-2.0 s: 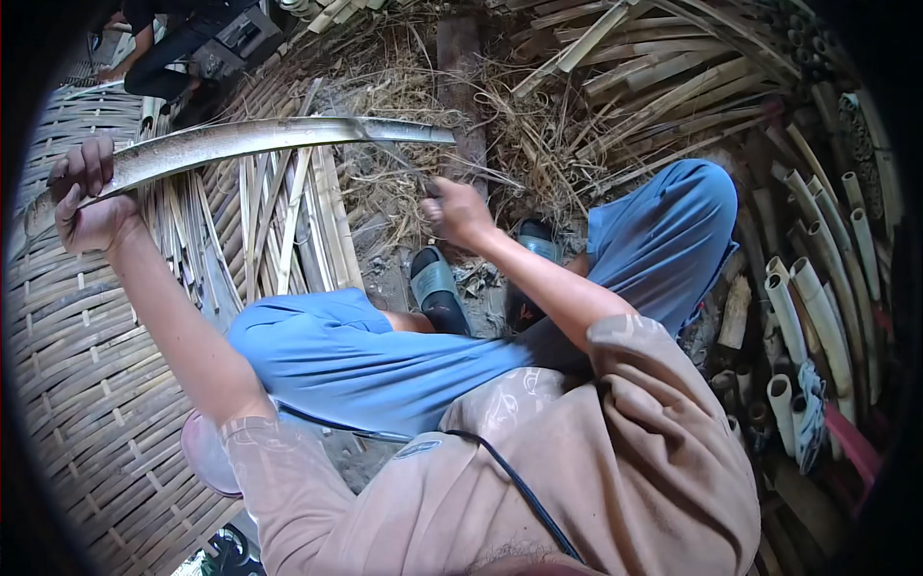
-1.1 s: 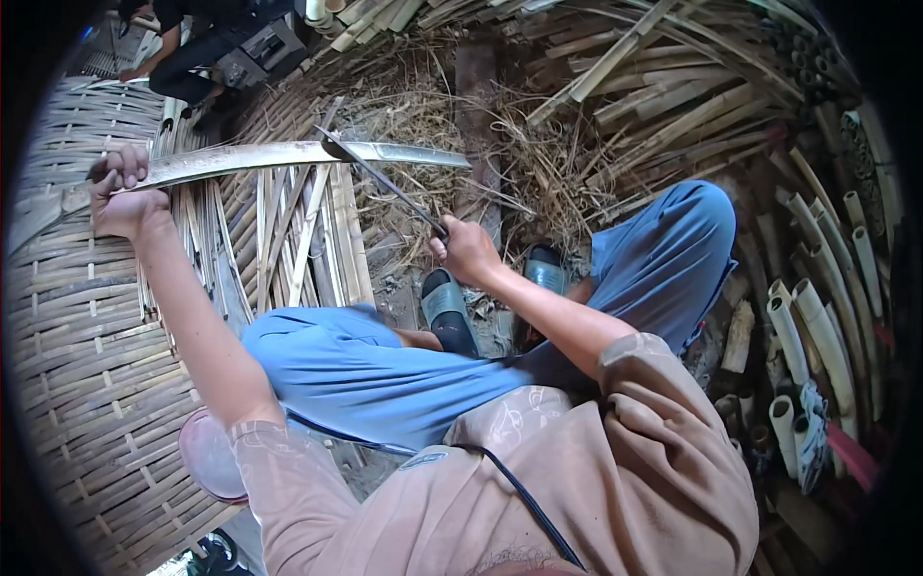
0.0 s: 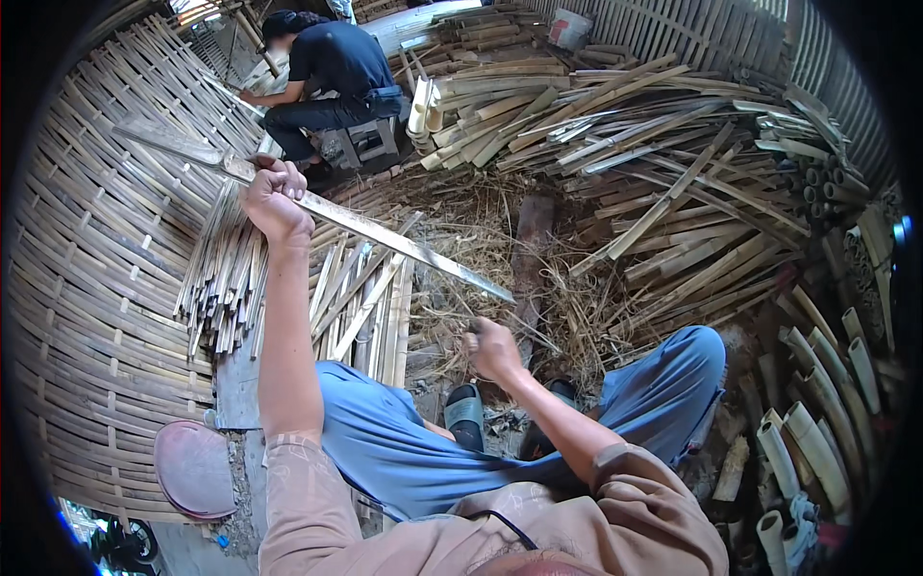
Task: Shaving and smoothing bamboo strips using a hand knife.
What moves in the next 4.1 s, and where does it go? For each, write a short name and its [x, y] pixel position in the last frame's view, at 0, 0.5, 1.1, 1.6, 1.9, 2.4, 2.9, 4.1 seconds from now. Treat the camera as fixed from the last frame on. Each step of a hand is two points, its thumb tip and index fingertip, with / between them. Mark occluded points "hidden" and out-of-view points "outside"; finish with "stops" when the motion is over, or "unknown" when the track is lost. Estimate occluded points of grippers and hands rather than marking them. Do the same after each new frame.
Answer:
long split bamboo strip: [303, 199] [310, 198] [315, 219] [343, 206] [372, 192] [356, 175] [361, 262] [288, 187]
long knife with pale handle: [459, 300] [498, 311] [528, 291] [508, 314] [509, 311] [535, 264] [507, 263] [411, 210]
left hand: [281, 173]/[275, 165] [280, 166]/[272, 161] [236, 181]/[235, 166] [294, 155]/[295, 153] [413, 216]/[403, 218] [363, 217]/[368, 209] [349, 284]/[346, 270] [272, 178]/[249, 183]
right hand: [474, 338]/[476, 332] [496, 339]/[506, 343] [492, 348]/[497, 353] [501, 345]/[505, 342] [500, 341]/[500, 342] [521, 313]/[520, 311] [501, 320]/[504, 323] [435, 273]/[436, 250]

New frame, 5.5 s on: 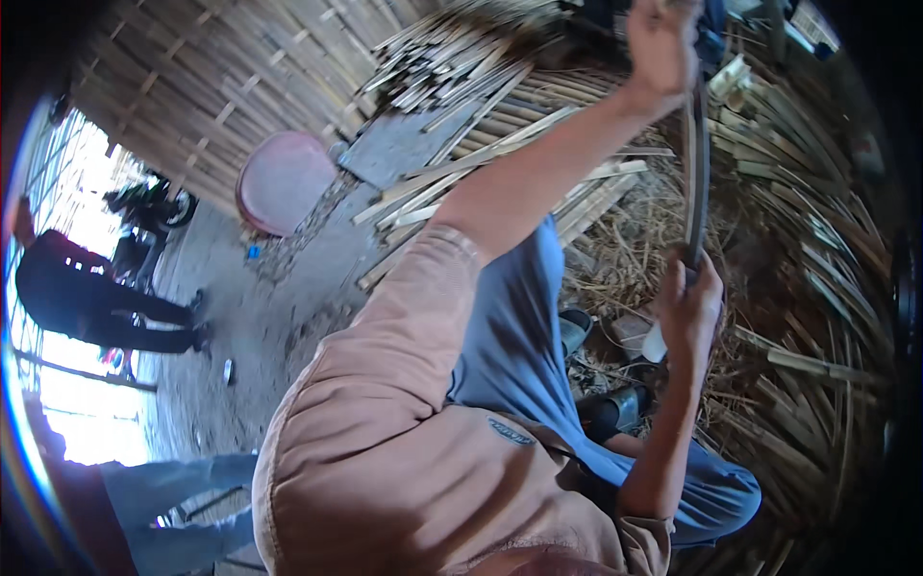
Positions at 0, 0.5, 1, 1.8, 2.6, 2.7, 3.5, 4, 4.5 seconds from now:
long split bamboo strip: [692, 101] [683, 103] [672, 96] [651, 85] [655, 82] [656, 84] [644, 84] [660, 98] [646, 97]
long knife with pale handle: [699, 202] [692, 255] [667, 283] [664, 262] [677, 304] [679, 312] [671, 290] [664, 271] [663, 272]
left hand: [703, 9]/[698, 7] [689, 7]/[691, 10] outside/[641, 11] outside/[626, 3] outside outside/[631, 2] outside/[613, 5] outside/[625, 0] outside
right hand: [675, 275]/[672, 273] [668, 305]/[665, 305] [647, 319]/[658, 311] [646, 318]/[652, 314] [651, 321]/[659, 313] [652, 325]/[659, 318] [650, 323]/[653, 322] [646, 319]/[651, 312] [643, 321]/[647, 321]

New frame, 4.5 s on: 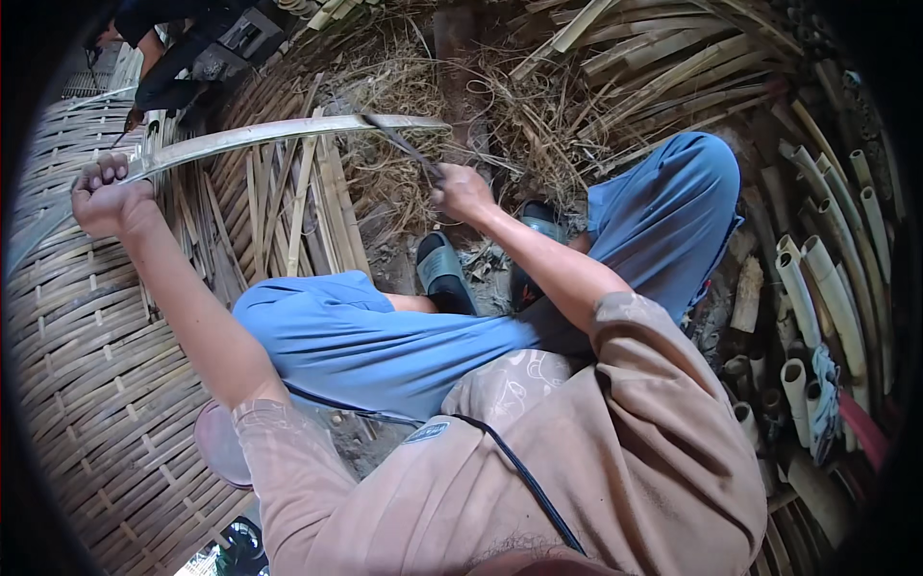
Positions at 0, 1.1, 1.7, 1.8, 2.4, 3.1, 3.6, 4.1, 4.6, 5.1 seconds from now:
long split bamboo strip: [195, 148] [181, 163] [172, 172] [172, 175] [179, 161] [172, 147] [183, 125] [167, 149] [164, 123] [152, 139]
long knife with pale handle: [407, 147] [452, 142] [431, 150] [470, 154] [396, 141] [422, 150] [432, 127] [469, 137] [265, 113] [441, 110]
left hand: [88, 169]/[93, 184] [94, 197]/[96, 195] [99, 217]/[93, 195] [100, 221]/[94, 196] [97, 209]/[91, 186] [96, 146]/[103, 160] [78, 148]/[78, 133] [95, 171]/[95, 171] [103, 122]/[98, 123] [62, 175]/[74, 164]
right hand: [448, 188]/[453, 181] [465, 176]/[470, 167] [452, 184]/[459, 175] [462, 184]/[473, 181] [431, 187]/[437, 176] [432, 185]/[430, 174] [456, 168]/[458, 163] [485, 179]/[492, 184] [343, 176]/[347, 166] [460, 165]/[469, 161]

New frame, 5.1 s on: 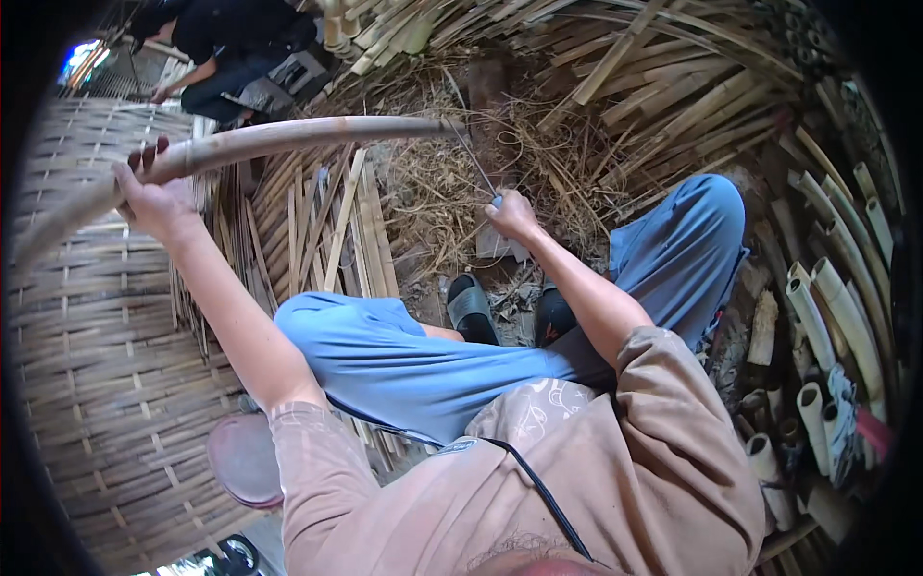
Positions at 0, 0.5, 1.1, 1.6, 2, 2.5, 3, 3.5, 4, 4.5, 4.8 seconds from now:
long split bamboo strip: [216, 150] [252, 168] [271, 182] [276, 183] [277, 185] [276, 177] [273, 179] [273, 178] [274, 171] [268, 175] [265, 178]
long knife with pale handle: [475, 158] [484, 165] [435, 175] [502, 172] [501, 165] [449, 182] [450, 181] [505, 169] [481, 158] [425, 174] [484, 170]
left hand: [126, 159]/[139, 153] [172, 173]/[180, 175] [180, 195]/[185, 200] [181, 203]/[190, 204] [185, 208]/[193, 209] [181, 191]/[184, 202] [181, 191]/[184, 205] [171, 195]/[178, 200] [171, 199]/[176, 194] [179, 187]/[183, 199] [178, 186]/[183, 198]
right hand: [492, 209]/[499, 207] [491, 210]/[500, 207] [483, 215]/[484, 207] [501, 215]/[505, 209] [497, 211]/[505, 207] [485, 210]/[490, 199] [487, 210]/[490, 203] [497, 213]/[501, 209] [499, 203]/[502, 198] [477, 226]/[477, 211] [490, 215]/[494, 212]

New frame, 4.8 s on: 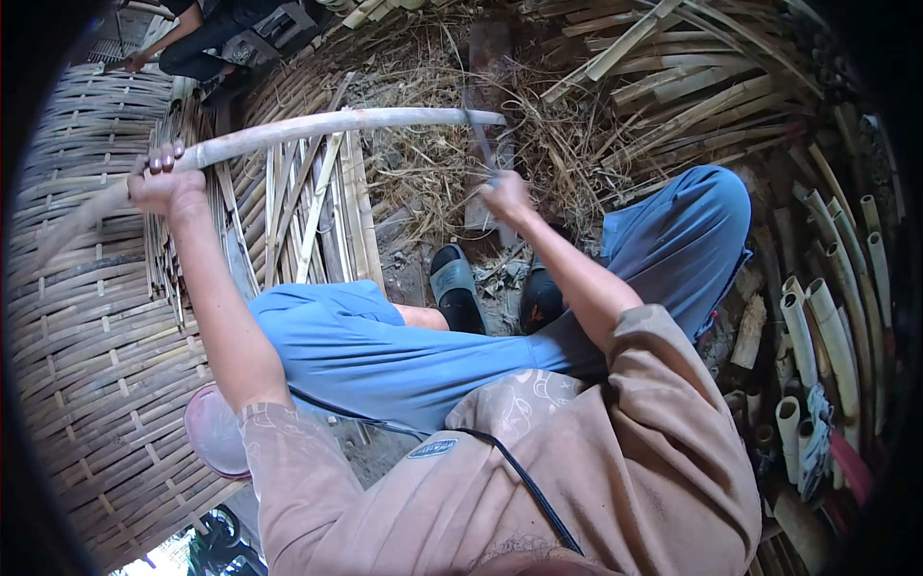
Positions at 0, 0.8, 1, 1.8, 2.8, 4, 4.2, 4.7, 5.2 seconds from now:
long split bamboo strip: [238, 143] [232, 153] [232, 147] [220, 117] [279, 101] [252, 7] [235, 87] [226, 82] [225, 97]
long knife with pale handle: [480, 138] [477, 131] [443, 133] [546, 134] [585, 87] [505, 163] [501, 165] [489, 149] [446, 121]
left hand: [143, 158]/[148, 171] [132, 216]/[122, 203] [135, 208]/[123, 196] [142, 143]/[154, 97] [319, 77]/[329, 75] [142, 86]/[141, 66] [129, 78]/[140, 66] [155, 55]/[153, 54] [139, 72]/[154, 88]
right hand: [483, 187]/[487, 183] [528, 180]/[524, 174] [507, 177]/[496, 164] [565, 188]/[569, 182] [573, 142]/[577, 144] [524, 221]/[533, 210] [516, 214]/[526, 206] [486, 202]/[491, 196] [469, 195]/[468, 188]

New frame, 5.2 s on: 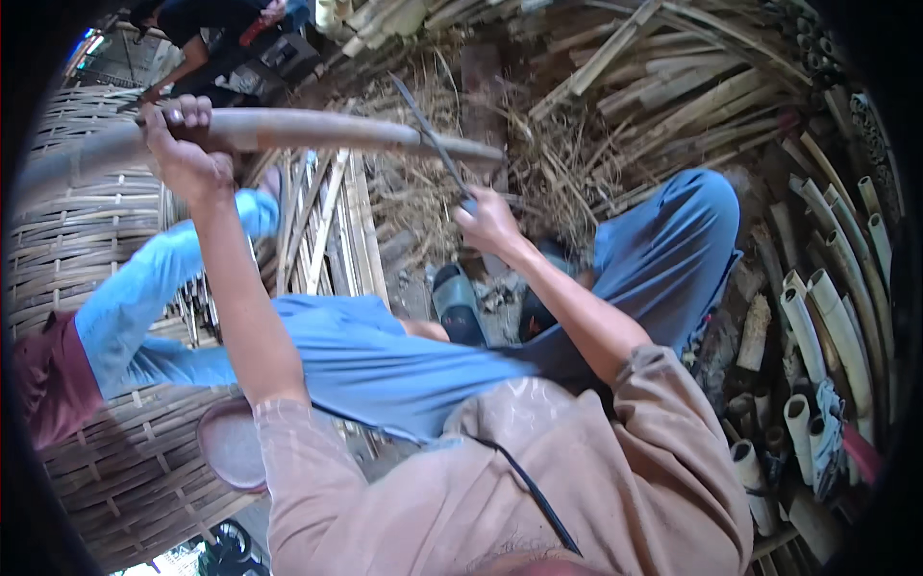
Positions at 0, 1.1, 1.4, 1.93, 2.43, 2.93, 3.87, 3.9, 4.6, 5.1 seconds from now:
long split bamboo strip: [231, 130] [216, 170] [218, 176] [221, 177] [224, 184] [215, 170] [212, 163] [214, 162] [213, 163] [221, 163]
long knife with pale handle: [436, 144] [399, 171] [392, 174] [459, 187] [406, 187] [399, 175] [434, 173] [414, 169] [444, 174] [368, 176]
left hand: [154, 107]/[168, 121] [162, 155]/[153, 163] [165, 165]/[149, 180] [163, 169]/[145, 189] [164, 186]/[153, 198] [166, 157]/[168, 173] [156, 150]/[164, 170] [156, 150]/[164, 169] [162, 153]/[162, 166] [167, 152]/[171, 168]
right hand: [460, 212]/[459, 206] [430, 242]/[434, 244] [426, 243]/[432, 248] [439, 237]/[444, 239] [420, 253]/[424, 258] [426, 251]/[430, 253] [441, 230]/[442, 237] [435, 237]/[438, 243] [435, 232]/[440, 237] [417, 242]/[420, 236]

